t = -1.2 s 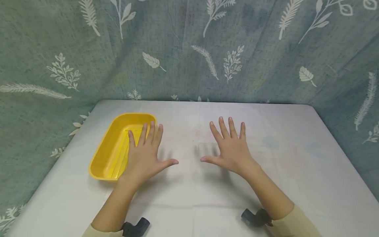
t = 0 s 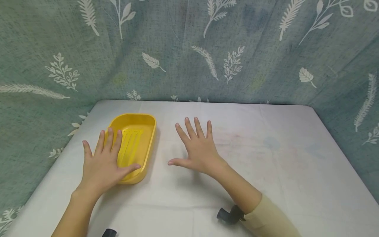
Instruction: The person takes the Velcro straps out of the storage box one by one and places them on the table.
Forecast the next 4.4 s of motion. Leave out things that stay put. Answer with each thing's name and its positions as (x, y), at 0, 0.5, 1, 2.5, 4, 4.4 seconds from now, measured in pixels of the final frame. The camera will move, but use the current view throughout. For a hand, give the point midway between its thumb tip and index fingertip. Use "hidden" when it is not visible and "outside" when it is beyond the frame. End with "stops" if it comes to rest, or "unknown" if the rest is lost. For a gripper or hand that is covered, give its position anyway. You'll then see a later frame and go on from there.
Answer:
yellow plastic storage box: (127, 148) (127, 148) (124, 149) (132, 148) (157, 146) (163, 146)
left hand: (124, 148) (103, 153) (94, 156) (105, 157) (131, 155) (136, 155)

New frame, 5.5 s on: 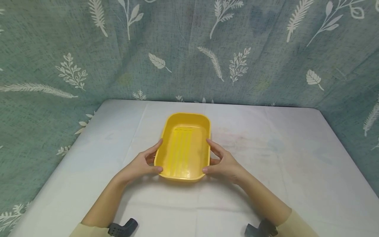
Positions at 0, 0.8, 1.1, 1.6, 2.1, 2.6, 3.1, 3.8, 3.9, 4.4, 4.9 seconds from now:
yellow plastic storage box: (184, 147) (198, 148) (204, 149) (211, 150) (219, 154) stops
left hand: (157, 153) (171, 154) (176, 155) (184, 156) (190, 159) (191, 159) (192, 155) stops
right hand: (197, 154) (212, 155) (218, 156) (225, 157) (233, 160) (234, 161) (241, 157) (240, 140) (237, 138) (218, 124) (200, 122)

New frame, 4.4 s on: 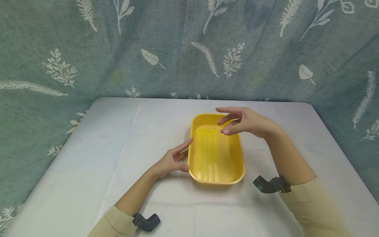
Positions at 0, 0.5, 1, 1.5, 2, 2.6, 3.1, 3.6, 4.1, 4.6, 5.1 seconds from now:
yellow Velcro strap: (199, 154) (199, 154) (199, 154) (199, 154) (200, 155) (196, 150) (199, 145) (202, 138) (200, 132) (206, 125) (216, 121)
right hand: (213, 121) (195, 118) (192, 126) (191, 134) (191, 137) (191, 132) (190, 125) (192, 116) (193, 114) (199, 108) (210, 104)

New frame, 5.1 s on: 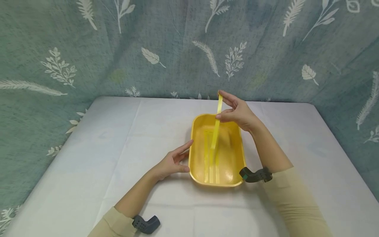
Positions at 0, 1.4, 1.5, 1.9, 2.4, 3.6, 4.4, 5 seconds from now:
yellow Velcro strap: (217, 122) (256, 134) (256, 136) (258, 151) (256, 160) (252, 159) stops
right hand: (211, 104) (246, 117) (248, 121) (248, 135) (246, 144) (240, 146) (240, 149) (239, 142)

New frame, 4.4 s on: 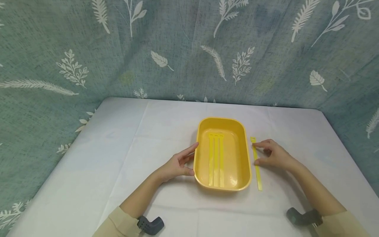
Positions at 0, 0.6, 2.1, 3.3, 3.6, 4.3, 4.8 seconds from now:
yellow Velcro strap: (211, 159) (211, 159) (211, 159) (211, 159) (211, 159) (207, 156) (202, 149)
right hand: (246, 153) (245, 146) (220, 122) (203, 137) (204, 140) (201, 137) (200, 129)

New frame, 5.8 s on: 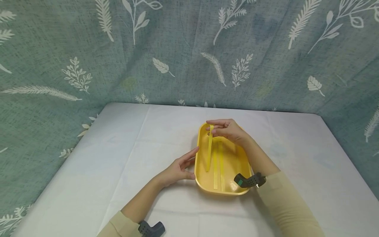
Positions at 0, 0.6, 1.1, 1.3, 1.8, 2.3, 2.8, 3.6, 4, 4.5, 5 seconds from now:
yellow Velcro strap: (210, 147) (212, 141) (219, 137) (223, 132) (234, 135) (245, 143) (258, 154) (269, 168) (269, 168) (266, 168) (265, 168)
right hand: (202, 126) (205, 120) (210, 115) (215, 114) (225, 115) (235, 125) (247, 136) (258, 150) (258, 150) (254, 153) (253, 156)

